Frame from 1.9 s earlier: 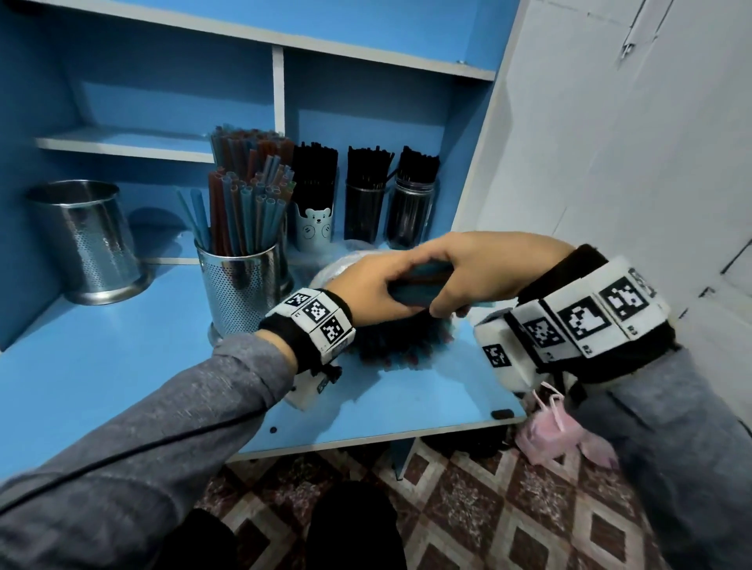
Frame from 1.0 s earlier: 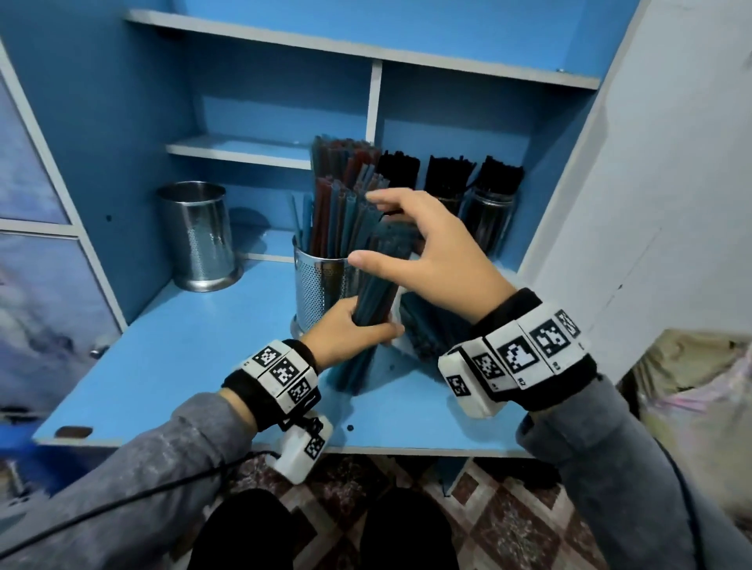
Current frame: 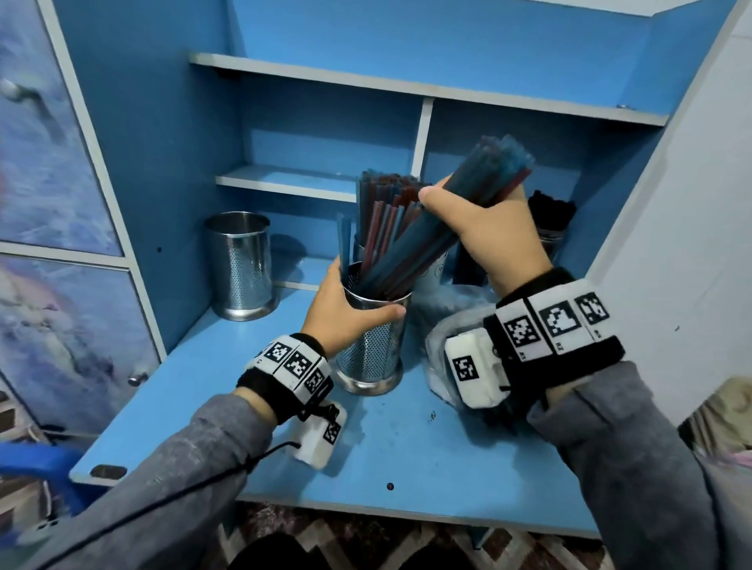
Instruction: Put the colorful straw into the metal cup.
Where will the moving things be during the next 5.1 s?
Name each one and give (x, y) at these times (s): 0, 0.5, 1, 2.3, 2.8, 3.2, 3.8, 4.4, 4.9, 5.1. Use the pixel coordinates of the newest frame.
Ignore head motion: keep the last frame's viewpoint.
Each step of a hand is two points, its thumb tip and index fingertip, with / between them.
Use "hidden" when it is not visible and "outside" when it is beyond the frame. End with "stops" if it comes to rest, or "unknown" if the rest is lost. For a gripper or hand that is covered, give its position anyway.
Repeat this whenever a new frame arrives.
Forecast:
bunch of colorful straws: (432, 229) (385, 259) (386, 263) hidden hidden hidden hidden hidden hidden hidden
bunch of colorful straws: hidden hidden hidden hidden (514, 343) (579, 335) (440, 322) (435, 323) (460, 200) (426, 208)
left hand: (407, 312)/(361, 260) (403, 311)/(367, 266) (406, 308)/(348, 260) (444, 344)/(468, 333) (498, 356)/(498, 307) (566, 355)/(569, 344) (464, 357)/(451, 345) (452, 382)/(455, 347) (399, 311)/(331, 239) (398, 313)/(363, 270)
right hand: (421, 191)/(434, 189) (370, 216)/(407, 150) (421, 211)/(414, 197) (484, 357)/(475, 342) (539, 363)/(520, 353) (597, 359)/(559, 319) (460, 259)/(452, 213) (411, 338)/(409, 319) (441, 177)/(448, 171) (409, 172)/(426, 172)

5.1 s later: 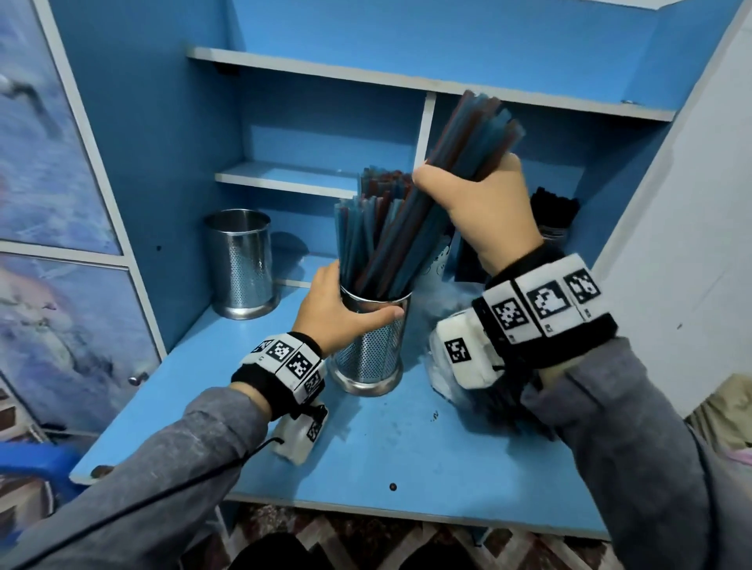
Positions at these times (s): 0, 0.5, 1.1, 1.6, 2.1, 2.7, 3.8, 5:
bunch of colorful straws: (430, 206) (383, 237) (377, 253) hidden hidden hidden hidden hidden
bunch of colorful straws: hidden hidden hidden hidden hidden hidden (583, 349) (413, 323)
left hand: (401, 313)/(365, 268) (399, 313)/(366, 265) (400, 314)/(367, 268) (400, 311)/(338, 264) (480, 342)/(488, 327) (457, 329)/(487, 324) (585, 370)/(592, 326) (439, 350)/(434, 347)
right hand: (413, 170)/(431, 169) (353, 204)/(394, 177) (344, 191)/(352, 154) (418, 189)/(412, 170) (501, 357)/(509, 354) (505, 365)/(498, 354) (594, 379)/(562, 348) (413, 319)/(435, 234)

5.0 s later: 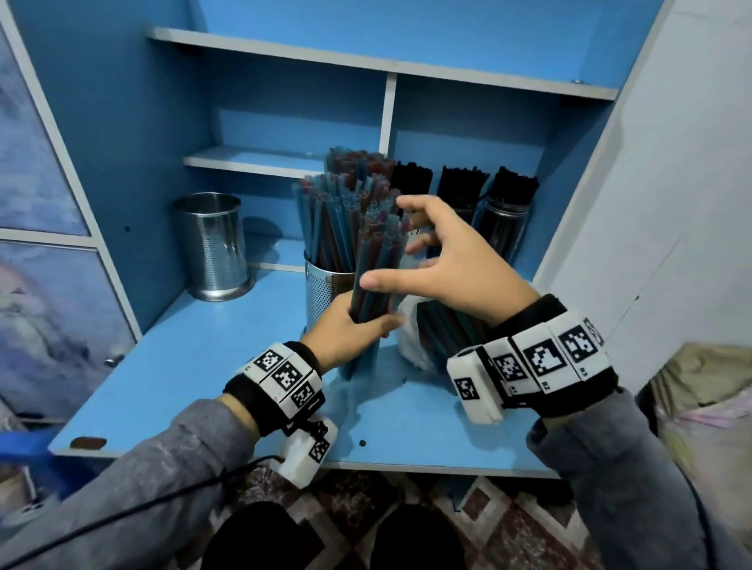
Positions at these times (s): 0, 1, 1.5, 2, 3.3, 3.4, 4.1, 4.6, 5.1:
bunch of colorful straws: (372, 288) (370, 165) (341, 196) (334, 233) hidden hidden hidden hidden hidden
bunch of colorful straws: hidden hidden hidden hidden hidden hidden hidden (517, 303) (458, 263)
left hand: (401, 316)/(395, 311) (369, 281)/(334, 237) (368, 284)/(341, 237) (368, 282)/(341, 241) (421, 305)/(446, 298) (414, 303)/(443, 297) (423, 303)/(443, 290) (521, 322)/(521, 292) (484, 285)/(464, 285)
right hand: (364, 276)/(389, 203) (341, 143)/(365, 155) (305, 148)/(345, 107) (310, 176)/(305, 173) (430, 345)/(424, 314) (432, 344)/(424, 315) (474, 326)/(450, 313) (528, 322)/(491, 299) (488, 165)/(478, 133)

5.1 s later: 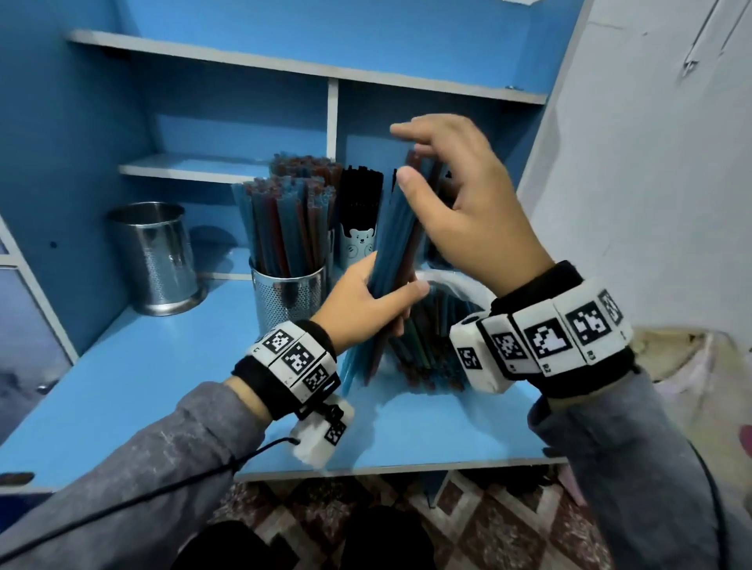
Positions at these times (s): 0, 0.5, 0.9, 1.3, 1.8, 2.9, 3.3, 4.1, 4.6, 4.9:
perforated metal cup: (289, 301) (289, 301) (289, 301) (289, 301) (289, 301) (289, 301) (289, 301) (289, 301) (289, 301) (275, 318)
bunch of colorful straws: (391, 264) (330, 320) (343, 240) (350, 173) (321, 176) (286, 204) (274, 242) (274, 245) hidden hidden
left hand: (421, 284)/(404, 285) (364, 339)/(349, 351) (325, 300)/(291, 252) (310, 293)/(270, 244) (311, 292)/(274, 246) (310, 294)/(274, 244) (310, 294)/(273, 245) (309, 295)/(274, 248) (297, 289)/(268, 244) (248, 277)/(248, 259)
right hand: (406, 168)/(397, 137) (299, 298)/(326, 227) (301, 232)/(304, 232) (302, 157)/(305, 158) (289, 139)/(299, 144) (263, 143)/(261, 96) (259, 212)/(252, 185) (254, 210)/(247, 184) (286, 220)/(333, 152) (292, 293)/(335, 249)

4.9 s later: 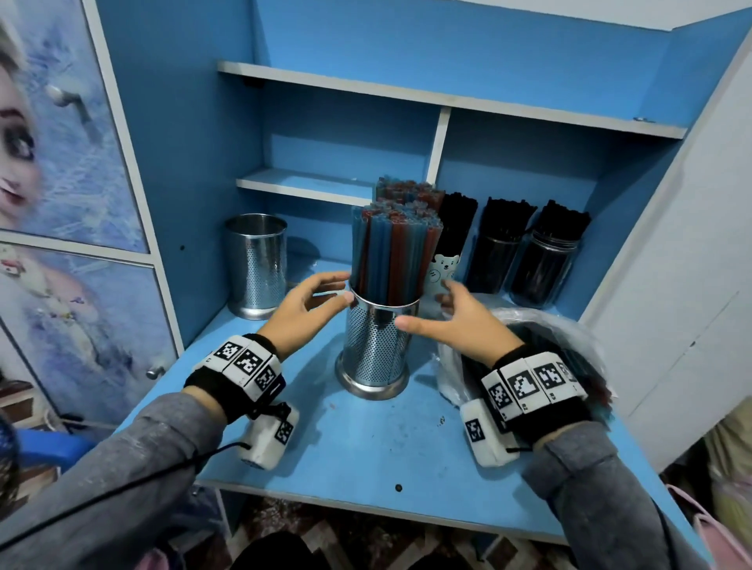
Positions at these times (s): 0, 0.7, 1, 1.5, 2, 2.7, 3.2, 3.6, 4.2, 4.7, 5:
perforated metal cup: (377, 344) (320, 288) stops
perforated metal cup: (257, 266) (256, 262) (256, 263) (247, 288) (334, 335) (391, 335) stops
bunch of colorful straws: hidden hidden hidden hidden hidden hidden hidden hidden (530, 363) (565, 316) (492, 323)
left hand: (349, 297)/(351, 279) (271, 248)/(213, 224) (269, 244)/(225, 223) (260, 268)/(205, 243) (354, 313)/(301, 276) (438, 311)/(429, 279) (464, 343)/(490, 334) (465, 335)/(492, 327) (523, 382)/(532, 320) (574, 338)/(555, 337) (512, 350)/(504, 326)
right hand: (398, 322)/(434, 277) (308, 270)/(346, 254) (310, 265)/(345, 253) (369, 288)/(361, 283) (488, 354)/(493, 369) (473, 390)/(480, 343) (498, 381)/(471, 367) (497, 387)/(492, 368) (549, 392)/(531, 369) (593, 262)/(610, 203) (521, 255)/(510, 209)

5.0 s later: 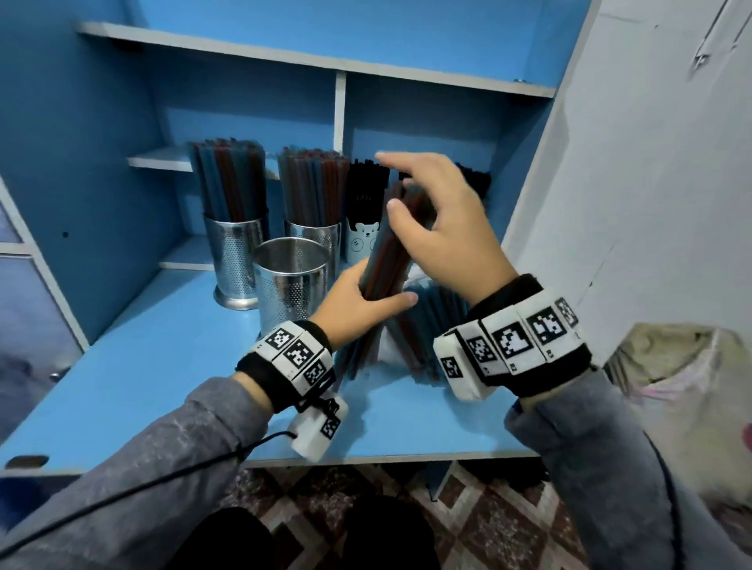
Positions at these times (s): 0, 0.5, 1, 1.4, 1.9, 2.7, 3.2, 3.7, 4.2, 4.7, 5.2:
bunch of colorful straws: (384, 273) (353, 304) (355, 151) (314, 233) (305, 244) stops
bunch of colorful straws: hidden hidden hidden hidden hidden hidden hidden (429, 304) (467, 267) (397, 254) (350, 305)
left hand: (411, 298)/(402, 277) (376, 341)/(372, 335) (318, 276)/(247, 216) (322, 292)/(279, 241) (334, 275)/(307, 253) (381, 289)/(416, 278) (376, 294)/(409, 280) (416, 312)/(418, 263) (468, 288)/(465, 280) (431, 265)/(419, 250) (383, 321)/(377, 325)
right hand: (395, 204)/(382, 162) (326, 305)/(341, 252) (328, 133)/(338, 125) (284, 234)/(298, 233) (402, 274)/(407, 286) (420, 339)/(418, 318) (433, 328)/(419, 310) (451, 326)/(426, 307) (462, 263)/(452, 231) (401, 183)/(390, 142) (328, 296)/(349, 224)

